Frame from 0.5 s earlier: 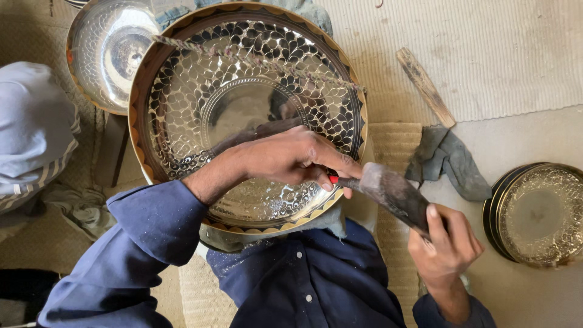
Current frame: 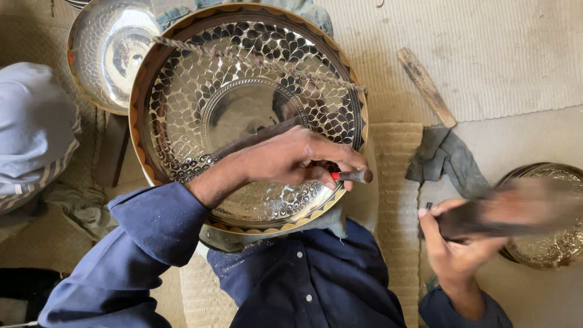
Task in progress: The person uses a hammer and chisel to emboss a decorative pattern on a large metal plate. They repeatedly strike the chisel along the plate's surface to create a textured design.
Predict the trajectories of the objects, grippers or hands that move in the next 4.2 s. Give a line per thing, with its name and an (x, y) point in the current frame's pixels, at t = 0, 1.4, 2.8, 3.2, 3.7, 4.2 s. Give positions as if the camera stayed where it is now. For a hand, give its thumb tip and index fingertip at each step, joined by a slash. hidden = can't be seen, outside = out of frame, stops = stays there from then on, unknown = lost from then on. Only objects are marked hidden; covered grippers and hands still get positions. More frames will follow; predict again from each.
dark wooden mallet: (501, 213) (443, 179) (532, 169) (430, 148) (421, 151) (459, 130)
metal chisel with red band: (353, 176) (353, 176) (346, 158) stops
left hand: (334, 183)/(368, 169) (322, 173)/(362, 167) (334, 171)/(354, 144) stops
right hand: (424, 208)/(473, 195) (439, 202)/(456, 168) (452, 189)/(536, 153) (451, 182)/(477, 138) (457, 184)/(456, 140) (448, 176)/(457, 131)

